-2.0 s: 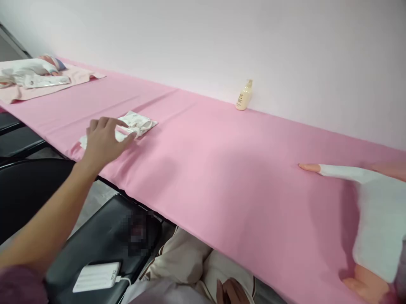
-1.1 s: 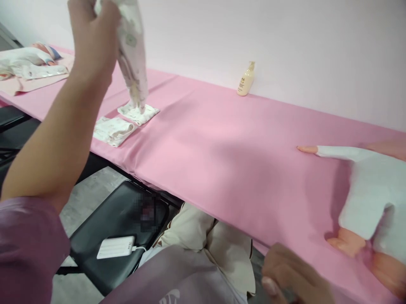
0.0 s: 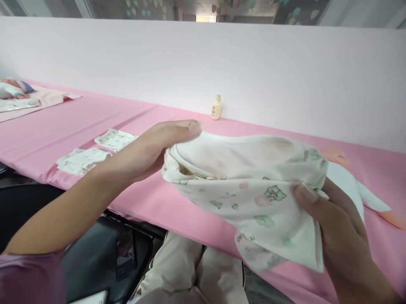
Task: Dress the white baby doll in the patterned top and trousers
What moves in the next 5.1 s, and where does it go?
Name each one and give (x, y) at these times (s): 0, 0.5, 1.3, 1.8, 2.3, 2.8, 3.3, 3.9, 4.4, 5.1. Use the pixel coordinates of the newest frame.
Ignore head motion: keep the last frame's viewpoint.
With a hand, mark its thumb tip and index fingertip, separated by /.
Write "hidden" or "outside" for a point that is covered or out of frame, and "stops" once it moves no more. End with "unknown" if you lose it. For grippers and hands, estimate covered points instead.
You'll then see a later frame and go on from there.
patterned baby top: (251, 187) (224, 175) (222, 172) (216, 173) (218, 172) (210, 169) (210, 170) (209, 163) (207, 156) (211, 157)
left hand: (204, 122)/(195, 147) (226, 148)/(220, 144) (197, 139)/(195, 144) (170, 150)/(168, 149) (172, 143)/(168, 144) (174, 139)/(170, 137) (206, 142)/(201, 142) (176, 137)/(169, 139) (194, 157)/(191, 154) (205, 162)/(203, 162)
right hand: (292, 178)/(274, 187) (241, 157)/(243, 158) (216, 147)/(218, 147) (226, 146)/(227, 147) (272, 164)/(273, 165) (267, 170)/(270, 165) (229, 149)/(236, 151) (251, 151)/(258, 156) (222, 167)/(226, 166) (226, 160)/(229, 166)

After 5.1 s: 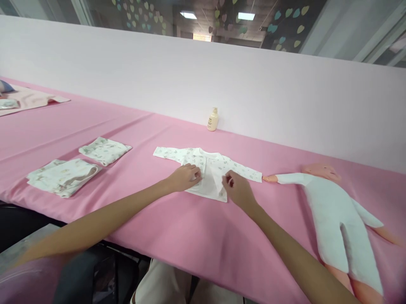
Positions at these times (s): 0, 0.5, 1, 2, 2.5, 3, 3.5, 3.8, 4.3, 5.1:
patterned baby top: (208, 173) (215, 181) (213, 177) (212, 178) (212, 176) (208, 173) (207, 176) (200, 175) (198, 176) (202, 180)
left hand: (202, 177)/(199, 177) (227, 166)/(228, 160) (222, 156)/(222, 157) (225, 158)/(223, 159) (217, 146)/(219, 145) (203, 190)/(197, 185) (192, 179)/(191, 180) (161, 165)/(158, 171) (170, 168)/(170, 166) (196, 157)/(197, 148)
right hand: (224, 177)/(227, 183) (252, 194)/(257, 200) (242, 202)/(241, 187) (232, 215)/(228, 192) (234, 214)/(228, 193) (224, 173)/(225, 170) (200, 158)/(206, 156) (190, 143)/(192, 147) (197, 150)/(196, 148) (201, 155)/(198, 149)

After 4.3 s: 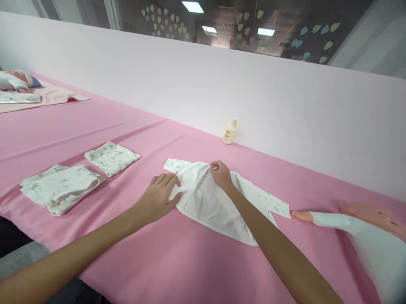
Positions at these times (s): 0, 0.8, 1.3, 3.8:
white baby doll: (381, 253) (381, 253) (381, 253) (303, 217)
left hand: (181, 191)/(181, 187) (211, 176)/(212, 165) (211, 176)/(212, 165) (277, 187)/(269, 171)
right hand: (213, 168)/(211, 164) (216, 174)/(213, 166) (235, 186)/(236, 174) (374, 235)/(372, 233)

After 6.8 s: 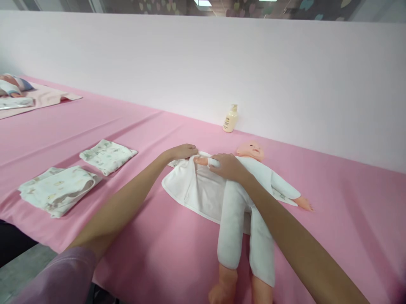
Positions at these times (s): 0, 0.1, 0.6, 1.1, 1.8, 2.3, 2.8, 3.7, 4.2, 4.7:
patterned baby top: (200, 189) (200, 190) (205, 190) (198, 190) (240, 204) (248, 208) (241, 209) (243, 202) (240, 204) (244, 206)
white baby doll: (251, 184) (251, 184) (250, 189) (241, 185) (209, 183) (211, 186) (207, 188) (205, 186) (200, 185) (211, 186)
left hand: (197, 155)/(193, 156) (198, 155)/(194, 155) (202, 156)/(195, 158) (206, 156)/(200, 157) (206, 149)/(203, 151) (197, 141)/(198, 142) (252, 188)/(263, 179) (259, 182)/(251, 173) (239, 179)/(239, 168) (238, 166)/(244, 162)
right hand: (210, 166)/(212, 166) (208, 166)/(210, 165) (276, 174)/(270, 160) (268, 177)/(265, 167) (236, 173)/(235, 164) (250, 183)/(251, 173) (264, 179)/(262, 180) (260, 177)/(262, 183) (251, 183)/(257, 186) (237, 178)/(241, 185)

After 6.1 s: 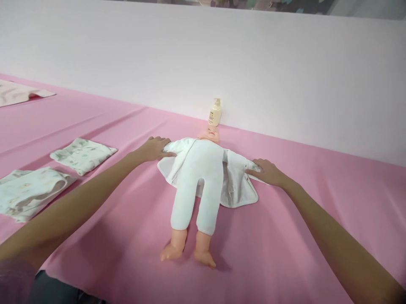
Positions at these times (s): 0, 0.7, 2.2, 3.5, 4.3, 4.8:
patterned baby top: (233, 179) (234, 194) hidden hidden hidden hidden
patterned baby trousers: (83, 155) (83, 155) hidden (103, 155) (225, 235) hidden
left hand: (178, 155)/(170, 148) (175, 193)/(173, 193) unknown
right hand: (245, 169)/(250, 167) (233, 205)/(226, 204) (265, 182)/(257, 187) unknown

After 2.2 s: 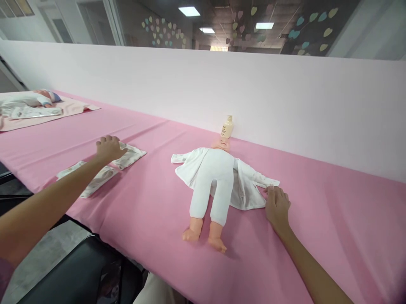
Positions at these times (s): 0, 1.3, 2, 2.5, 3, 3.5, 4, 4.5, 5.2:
patterned baby trousers: hidden (182, 145) (244, 185) (270, 195) (273, 210) (270, 213) (246, 189) (223, 197) (225, 196)
right hand: (271, 187)/(264, 193) (180, 66)/(184, 72) (312, 136)/(299, 132) outside/(353, 140) (263, 174)/(267, 171) (266, 173)/(239, 154) (253, 204)/(236, 195) (241, 220)/(224, 207) (244, 222)/(218, 201)

